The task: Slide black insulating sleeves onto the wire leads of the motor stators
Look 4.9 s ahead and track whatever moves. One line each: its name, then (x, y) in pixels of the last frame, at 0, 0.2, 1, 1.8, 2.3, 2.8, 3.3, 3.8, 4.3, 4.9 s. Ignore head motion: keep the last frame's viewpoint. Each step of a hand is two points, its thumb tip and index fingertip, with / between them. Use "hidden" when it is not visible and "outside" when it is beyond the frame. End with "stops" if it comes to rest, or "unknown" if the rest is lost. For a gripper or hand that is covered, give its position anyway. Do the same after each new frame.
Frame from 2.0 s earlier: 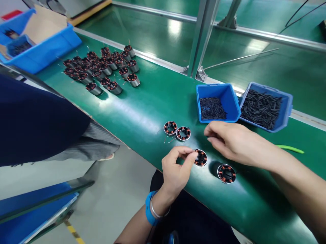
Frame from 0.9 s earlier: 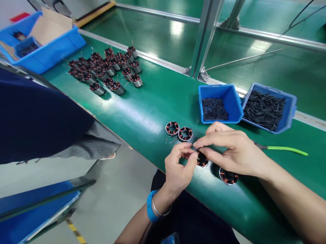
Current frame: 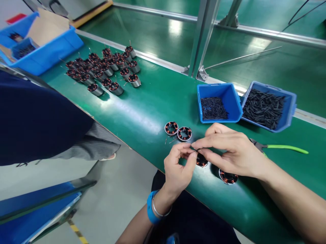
copper-wound motor stator: (201, 159) (201, 160) (213, 169) (204, 167) (201, 169) (204, 169) (204, 170) (202, 169) (205, 168) (207, 170)
copper-wound motor stator: (228, 176) (228, 176) (228, 176) (228, 176) (228, 176) (228, 176) (228, 176) (226, 175) (225, 171) (227, 168)
left hand: (194, 153)/(191, 145) (194, 155)/(191, 145) (207, 176)/(203, 159) (202, 177)/(205, 158) (202, 177)/(204, 156) (202, 159)/(204, 160) (202, 159)/(204, 160) (197, 178)/(199, 153) (202, 173)/(204, 161) (213, 183)/(222, 171)
right hand: (203, 149)/(190, 149) (199, 151)/(186, 149) (228, 175)/(215, 168) (258, 158)/(252, 152) (244, 106)/(250, 108) (207, 154)/(201, 152) (208, 153)/(200, 153) (233, 177)/(220, 166) (222, 181)/(207, 167) (225, 177)/(218, 174)

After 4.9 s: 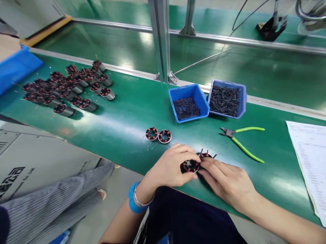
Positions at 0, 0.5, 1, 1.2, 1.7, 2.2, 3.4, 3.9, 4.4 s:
copper-wound motor stator: (190, 165) (191, 165) (191, 163) (193, 163) (187, 40) (211, 41) stops
copper-wound motor stator: (205, 159) (205, 158) (206, 159) (208, 159) (208, 43) (177, 53) (219, 39) stops
copper-wound motor stator: (152, 134) (152, 134) (152, 134) (152, 134) (152, 134) (152, 134) (151, 136) (158, 142) (177, 147)
left hand: (198, 176)/(202, 162) (198, 173)/(198, 161) (188, 171)/(189, 150) (190, 170)/(189, 151) (168, 161)/(168, 155) (164, 152)/(164, 138) (154, 140)/(147, 126) (162, 148)/(159, 134) (167, 151)/(182, 142)
right hand: (206, 168)/(200, 166) (207, 166)/(197, 163) (209, 171)/(202, 162) (208, 167)/(193, 161) (206, 50)/(216, 45) (198, 32)/(191, 47) (156, 130)/(154, 131) (166, 145)/(163, 139) (191, 108)/(186, 106)

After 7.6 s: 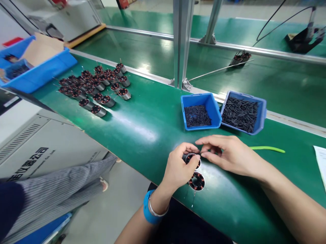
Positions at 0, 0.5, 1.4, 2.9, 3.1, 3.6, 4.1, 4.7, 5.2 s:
copper-wound motor stator: (193, 161) (194, 162) (194, 162) (194, 163) (193, 161) (199, 152) stops
copper-wound motor stator: (197, 181) (197, 181) (197, 181) (197, 181) (197, 181) (203, 178) (195, 175) stops
left hand: (196, 156)/(198, 152) (193, 152)/(195, 153) (189, 154)/(191, 153) (190, 155)/(190, 150) (183, 161)/(186, 156) (185, 170)/(183, 158) (190, 176)/(190, 163) (191, 174)/(195, 163) (197, 168)/(194, 161)
right hand: (204, 152)/(195, 147) (201, 146)/(191, 138) (232, 111)/(235, 111) (190, 154)/(184, 148) (202, 175)/(190, 173) (199, 181)/(210, 179) (189, 184)/(197, 175) (220, 147)/(218, 150) (229, 111)/(228, 111)

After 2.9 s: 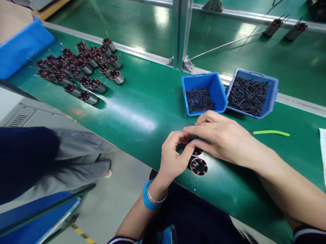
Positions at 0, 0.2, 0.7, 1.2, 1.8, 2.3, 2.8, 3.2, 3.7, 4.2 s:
copper-wound motor stator: (196, 149) (196, 147) (202, 138) stops
copper-wound motor stator: (199, 167) (199, 167) (205, 164) (197, 161) (197, 162) (198, 162) (199, 162) (199, 163) (196, 161) (199, 162)
left hand: (193, 142)/(192, 136) (185, 148)/(188, 142) (187, 157)/(184, 145) (192, 162)/(192, 150) (193, 160)/(197, 150) (199, 155)/(196, 148) (202, 152)/(205, 150) (202, 152)/(204, 152) (202, 155)/(201, 149) (196, 151)/(199, 150)
right hand: (194, 140)/(186, 134) (206, 161)/(193, 159) (201, 166)/(212, 165) (191, 170)/(199, 161) (227, 132)/(224, 135) (234, 93)/(233, 94) (219, 132)/(213, 131) (209, 146)/(206, 149) (204, 150)/(209, 154) (206, 148)/(191, 136)

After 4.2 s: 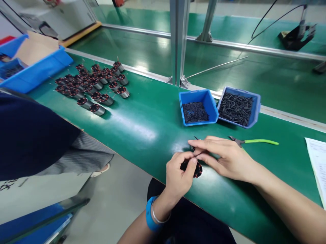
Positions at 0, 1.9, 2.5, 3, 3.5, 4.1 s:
copper-wound motor stator: (196, 169) hidden hidden hidden hidden (203, 168)
right hand: (200, 154)/(186, 143) (245, 98)/(237, 98) unknown

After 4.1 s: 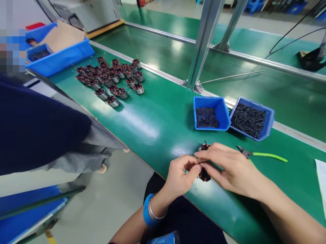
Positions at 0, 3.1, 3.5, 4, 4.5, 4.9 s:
copper-wound motor stator: (204, 174) (238, 71) stops
copper-wound motor stator: (139, 88) (146, 85) (180, 123) (212, 167) (216, 168) (216, 164)
left hand: (200, 165)/(200, 168) (148, 94)/(149, 82) (173, 141)/(185, 125) (204, 174)/(205, 157) (207, 174)/(206, 163) (208, 171)/(210, 163)
right hand: (205, 163)/(195, 160) (222, 62)/(234, 58) (205, 123)/(203, 121) (211, 117)/(203, 116) (211, 164)/(206, 166) (214, 161)/(211, 157)

